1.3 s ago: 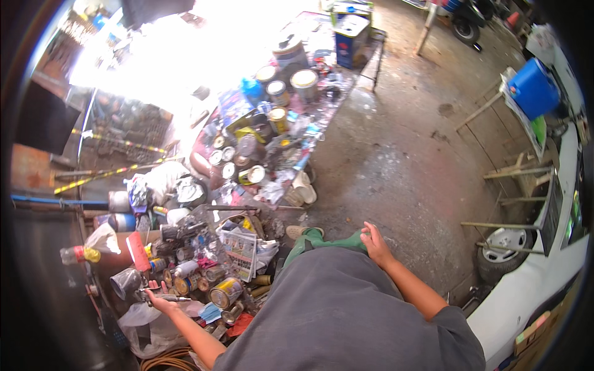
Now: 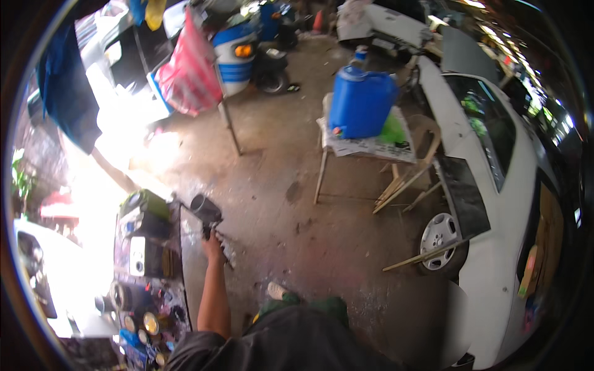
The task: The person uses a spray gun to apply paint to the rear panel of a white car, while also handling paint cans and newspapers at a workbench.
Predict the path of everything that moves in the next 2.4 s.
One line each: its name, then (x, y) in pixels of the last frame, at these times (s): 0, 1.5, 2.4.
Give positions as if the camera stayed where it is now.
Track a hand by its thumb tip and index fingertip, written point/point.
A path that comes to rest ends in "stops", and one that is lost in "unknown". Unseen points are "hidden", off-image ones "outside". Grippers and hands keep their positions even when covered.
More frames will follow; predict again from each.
metal spray gun with cup: (207, 216) (207, 232) (183, 283)
left hand: (214, 229)/(214, 231) (212, 241)/(200, 243) (198, 289)/(187, 304)
right hand: (350, 319)/(354, 319) (299, 193)/(297, 190) (154, 241)/(132, 246)

